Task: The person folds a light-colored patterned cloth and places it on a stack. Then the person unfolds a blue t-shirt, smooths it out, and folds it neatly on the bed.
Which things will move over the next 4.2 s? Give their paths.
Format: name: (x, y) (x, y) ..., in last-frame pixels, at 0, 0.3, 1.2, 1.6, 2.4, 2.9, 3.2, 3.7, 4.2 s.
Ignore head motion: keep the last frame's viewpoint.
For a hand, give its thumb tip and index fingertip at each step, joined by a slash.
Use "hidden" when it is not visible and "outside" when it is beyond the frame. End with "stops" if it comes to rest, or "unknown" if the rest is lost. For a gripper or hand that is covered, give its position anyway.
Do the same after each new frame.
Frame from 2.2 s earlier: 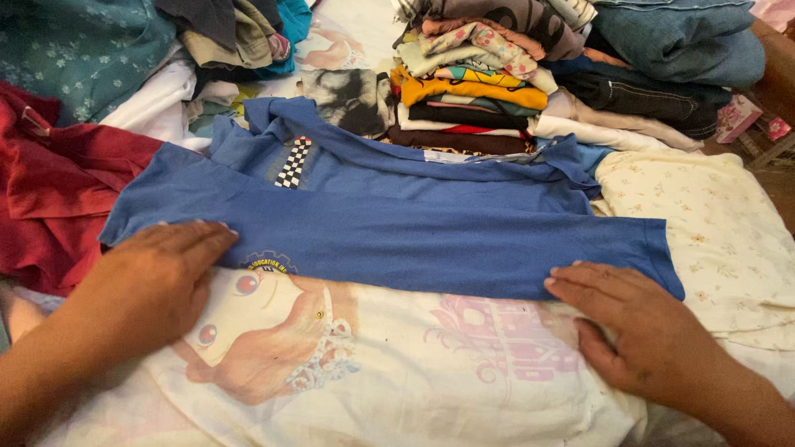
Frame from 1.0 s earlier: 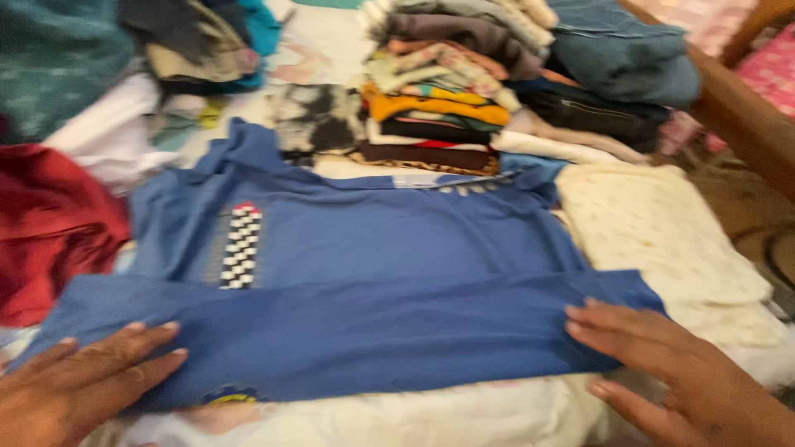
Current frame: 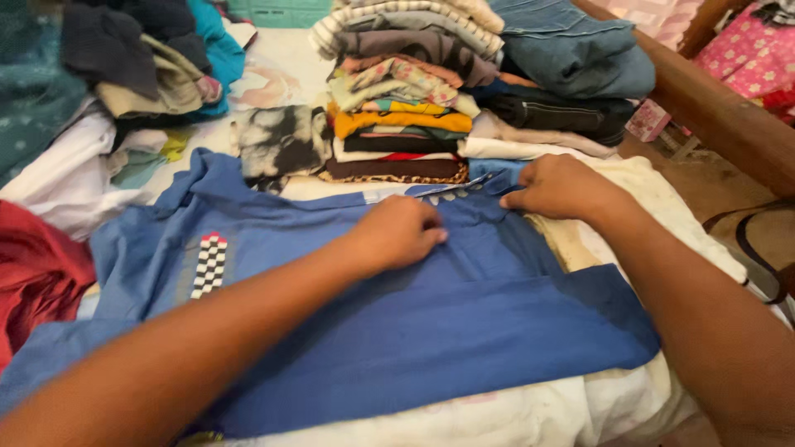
blue t-shirt: (354, 304) (337, 294) (346, 273) (347, 275) (340, 298) (350, 300) (360, 300) (349, 299) (334, 295)
left hand: (446, 238)/(441, 227) (492, 206)/(490, 193) (559, 249)/(553, 236) (568, 297)/(581, 271) (460, 252)/(430, 209) (358, 199)/(353, 196) (192, 171)/(170, 161) (131, 136)/(121, 134) (240, 191)/(214, 164)
right hand: (506, 207)/(530, 199) (513, 204)/(522, 192) (525, 150)/(534, 158) (526, 160)/(529, 158) (518, 166)/(538, 152) (519, 162)/(533, 163) (520, 167)/(532, 167) (523, 166)/(534, 167) (358, 250)/(347, 197)

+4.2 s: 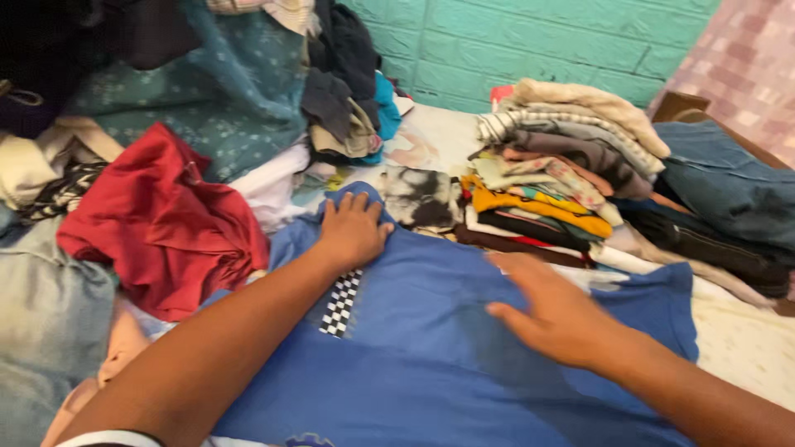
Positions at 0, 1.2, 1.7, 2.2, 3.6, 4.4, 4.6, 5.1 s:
blue t-shirt: (441, 341) (448, 322) (442, 326) (438, 327) stops
left hand: (389, 226)/(375, 199) (350, 173)/(353, 178) (317, 246)/(320, 248) (267, 270)/(287, 254) (333, 173)/(335, 162) (349, 210)/(369, 181) (351, 204)/(358, 196) (348, 164)/(350, 157)
right hand: (495, 310)/(494, 259) (384, 189)/(389, 172) (403, 201)/(405, 170) (392, 205)/(389, 177) (394, 199)/(380, 150) (391, 206)/(387, 188) (390, 202)/(379, 184) (385, 184)/(388, 150)

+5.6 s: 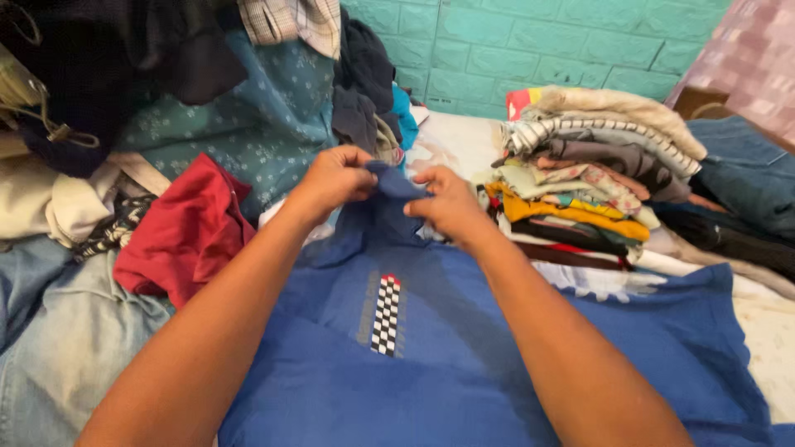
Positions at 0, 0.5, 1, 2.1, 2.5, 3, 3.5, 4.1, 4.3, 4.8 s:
blue t-shirt: (478, 348) (481, 347) (472, 357) (472, 360) (487, 370) (476, 372) (484, 369) (480, 363) (491, 369) (502, 370)
left hand: (375, 185)/(377, 177) (349, 260)/(361, 249) (335, 266)/(345, 229) (320, 228)/(327, 211) (371, 280)/(364, 246) (367, 285)/(353, 247) (495, 326)/(484, 283) (481, 293)/(469, 267) (495, 304)/(488, 275) (451, 280)/(449, 259)
right hand: (409, 214)/(416, 190) (414, 272)/(411, 259) (396, 301)/(403, 288) (335, 338)/(326, 306) (354, 330)/(368, 322) (541, 314)/(537, 291) (565, 330)/(557, 299) (694, 271)/(711, 280) (698, 274)/(703, 275) (762, 295)/(761, 297)

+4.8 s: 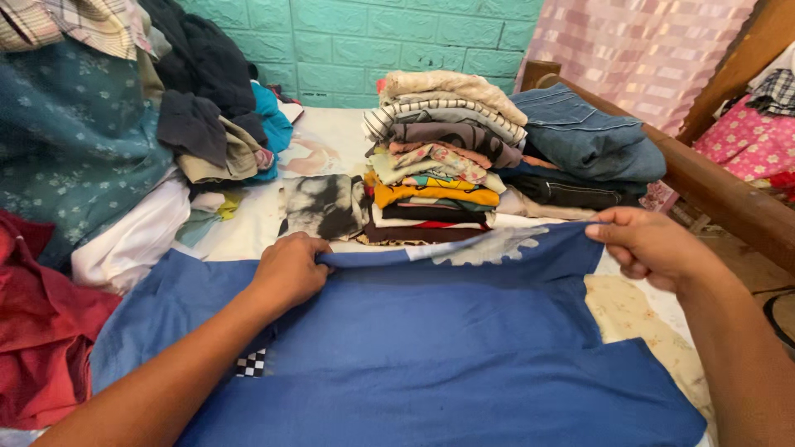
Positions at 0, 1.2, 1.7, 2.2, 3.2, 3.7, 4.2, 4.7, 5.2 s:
blue t-shirt: (391, 348) (395, 357) (390, 373) (400, 408) (390, 406) (380, 410) (355, 329) (345, 315) (329, 331)
left hand: (333, 272)/(330, 251) (206, 284)/(213, 263) (147, 355)/(155, 334) outside/(148, 395) (294, 403)/(288, 328) (265, 409)/(267, 374) (222, 310)/(226, 302) (258, 364)/(258, 322) (190, 433)/(219, 372)
right hand: (589, 231)/(590, 233) (609, 250)/(610, 257) (687, 311)/(698, 328) (681, 365)/(696, 337) (514, 414)/(497, 344) (504, 355)/(514, 333) (498, 274)/(497, 276) (484, 351)/(470, 322) (523, 369)/(481, 340)

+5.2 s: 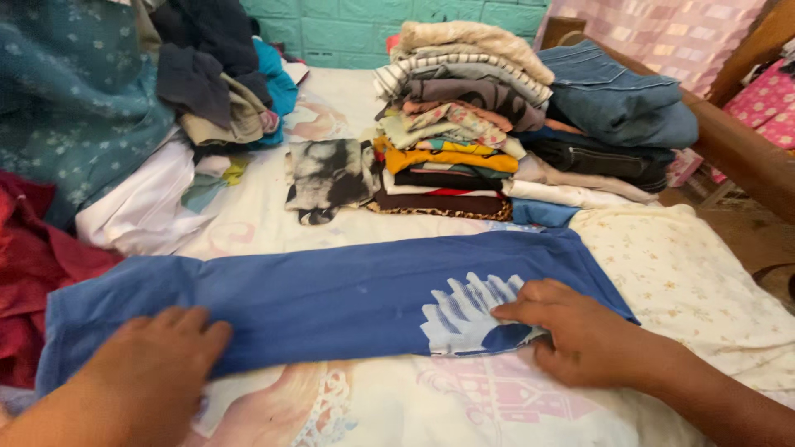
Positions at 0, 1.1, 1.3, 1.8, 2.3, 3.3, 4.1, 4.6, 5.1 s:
blue t-shirt: (342, 302) (339, 310) (344, 305) (333, 304) (351, 309) (347, 310) (295, 315) (291, 316) (290, 311)
left hand: (205, 398)/(231, 340) (312, 309)/(291, 254) (275, 307)/(254, 253) (439, 314)/(418, 261) (613, 337)/(590, 291) (540, 303)/(517, 252) (435, 316)/(407, 261) (410, 250)/(383, 229) (435, 292)/(436, 266)
right hand: (539, 343)/(496, 314) (546, 289)/(564, 253) (560, 284)/(574, 247) (584, 268)/(607, 272) (602, 262)/(602, 263) (584, 263)/(563, 255) (456, 270)/(441, 257) (460, 271)/(463, 258) (442, 297)/(428, 260)

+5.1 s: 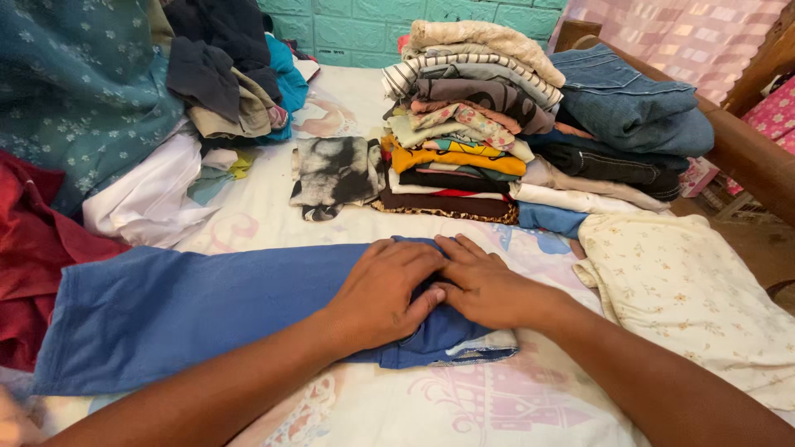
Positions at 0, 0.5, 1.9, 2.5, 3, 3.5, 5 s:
blue t-shirt: (286, 304) (280, 308) (340, 293) (375, 279) (343, 288) (341, 287) (352, 284)
left hand: (433, 289)/(433, 263) (408, 256)/(393, 239) (425, 296)/(394, 241) (425, 301)/(404, 255) (403, 226)/(426, 241) (373, 242)/(391, 248) (414, 269)/(399, 228)
right hand: (439, 294)/(427, 257) (441, 303)/(445, 245) (503, 247)/(483, 243) (532, 218)/(512, 216) (476, 228)/(466, 215) (417, 304)/(427, 233) (448, 255)/(446, 255)

